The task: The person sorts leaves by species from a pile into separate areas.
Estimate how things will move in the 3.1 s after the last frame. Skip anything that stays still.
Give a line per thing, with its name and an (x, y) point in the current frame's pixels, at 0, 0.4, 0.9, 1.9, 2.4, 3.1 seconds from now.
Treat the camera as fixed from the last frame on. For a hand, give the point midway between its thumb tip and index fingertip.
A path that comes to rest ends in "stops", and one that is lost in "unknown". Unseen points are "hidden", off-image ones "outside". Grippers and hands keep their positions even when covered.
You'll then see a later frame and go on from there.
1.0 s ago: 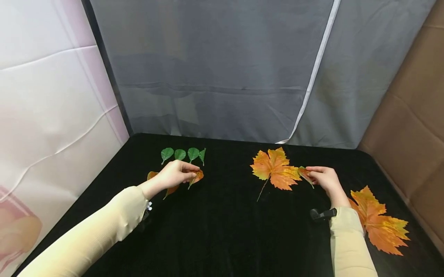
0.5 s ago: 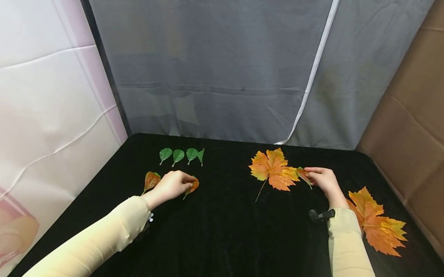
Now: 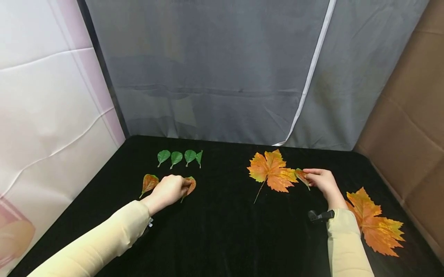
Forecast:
small orange teardrop leaf: (301, 176) (300, 177) (300, 179) (244, 172) (207, 184) (203, 192)
right hand: (294, 172) (292, 173) (291, 176) (235, 168) (198, 180) (193, 190)

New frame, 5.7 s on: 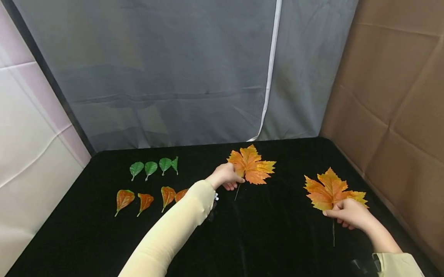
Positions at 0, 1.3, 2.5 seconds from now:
large orange maple leaf: (334, 193) (339, 183) (329, 181)
left hand: (231, 181) (230, 183) (235, 173)
right hand: (319, 216) (326, 207) (326, 196)

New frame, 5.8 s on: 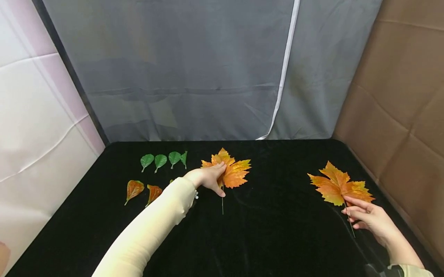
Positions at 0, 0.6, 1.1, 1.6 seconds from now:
large orange maple leaf: (339, 185) (300, 165) (278, 169) (277, 170)
right hand: (333, 203) (294, 183) (273, 184) (273, 187)

